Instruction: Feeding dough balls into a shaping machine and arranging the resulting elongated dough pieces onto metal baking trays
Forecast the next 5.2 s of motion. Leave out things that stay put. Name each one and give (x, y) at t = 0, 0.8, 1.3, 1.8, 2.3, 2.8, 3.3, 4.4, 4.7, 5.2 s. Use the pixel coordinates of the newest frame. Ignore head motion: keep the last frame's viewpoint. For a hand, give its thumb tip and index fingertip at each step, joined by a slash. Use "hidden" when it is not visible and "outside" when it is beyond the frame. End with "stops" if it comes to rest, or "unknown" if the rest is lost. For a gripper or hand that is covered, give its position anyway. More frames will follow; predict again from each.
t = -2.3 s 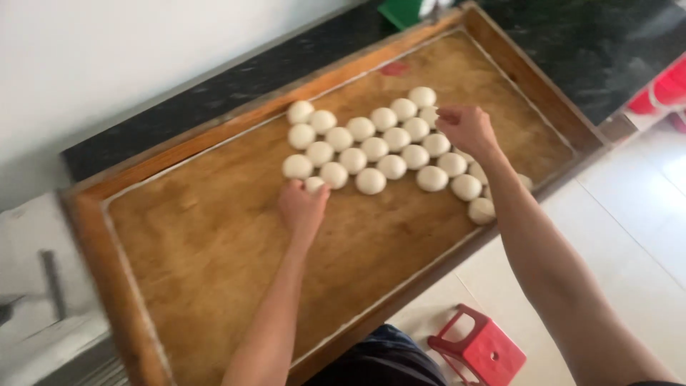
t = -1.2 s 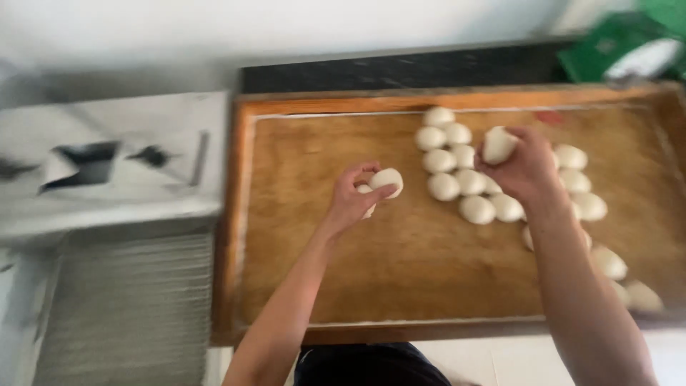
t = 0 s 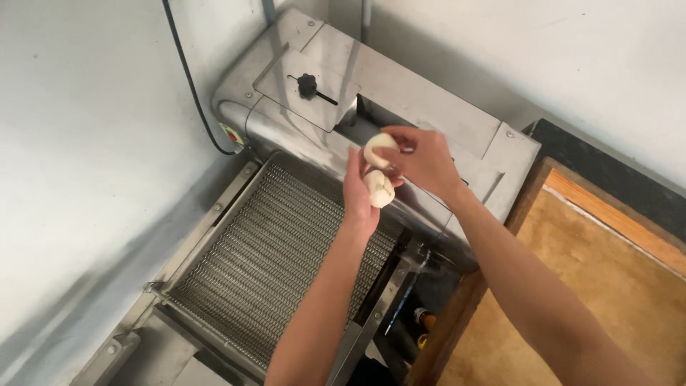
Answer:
round dough ball: (378, 189) (371, 134) hidden hidden hidden hidden hidden hidden hidden hidden
left hand: (349, 149)/(374, 150) (329, 182)/(367, 167) (272, 342)/(308, 318) outside outside outside unknown
right hand: (376, 150)/(384, 128) (366, 135)/(373, 111) (382, 220)/(392, 195) outside outside outside outside outside outside unknown

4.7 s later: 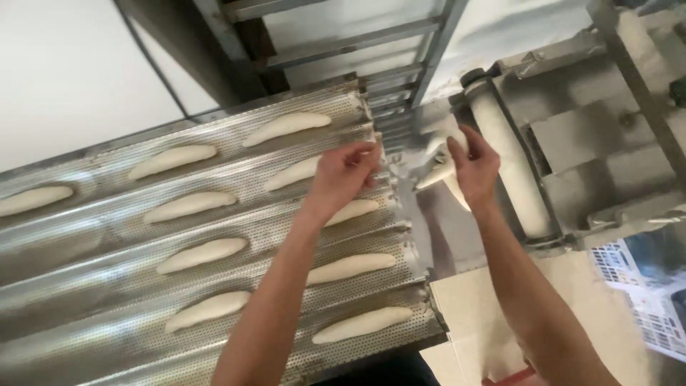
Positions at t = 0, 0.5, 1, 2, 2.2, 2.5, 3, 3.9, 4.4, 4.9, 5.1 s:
elongated dough piece: (450, 142) (144, 225) (46, 246) (37, 246) stops
elongated dough piece: hidden hidden hidden (473, 146) (382, 154) (131, 266) (45, 298) (36, 302) stops
elongated dough piece: hidden hidden hidden hidden hidden hidden hidden (444, 169) (306, 228) (48, 351) (67, 340)
left hand: (379, 154)/(378, 149) (93, 225)/(118, 215) outside (386, 160)/(381, 154) (331, 154)/(339, 146) (88, 259)/(113, 247) outside (305, 203)/(309, 194) (231, 244)/(257, 209) outside (8, 365)/(5, 360)
right hand: (446, 143)/(459, 128) (143, 249)/(140, 212) (99, 216)/(102, 204) (466, 151)/(478, 137) (385, 170)/(391, 142) (122, 288)/(104, 265) (81, 273)/(79, 256) (435, 170)/(447, 174) (316, 235)/(296, 211) (34, 384)/(14, 377) (67, 369)/(36, 362)

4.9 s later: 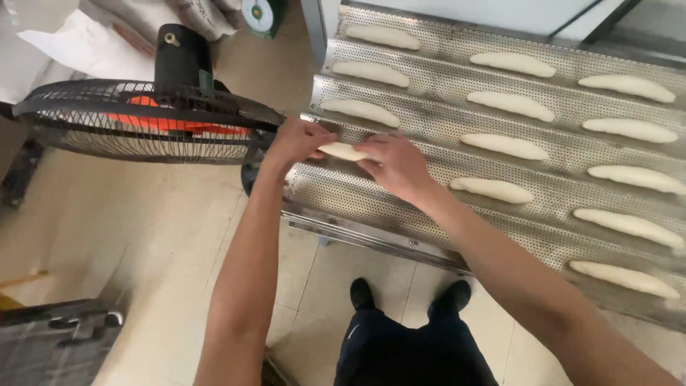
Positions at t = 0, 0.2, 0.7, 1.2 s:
elongated dough piece: (345, 151) (349, 154) (327, 153) (327, 153)
left hand: (341, 138)/(334, 136) (334, 142)/(317, 139) (608, 133)/(588, 130) outside
right hand: (361, 163)/(353, 149) (382, 168)/(372, 148) outside (658, 223)/(670, 231)

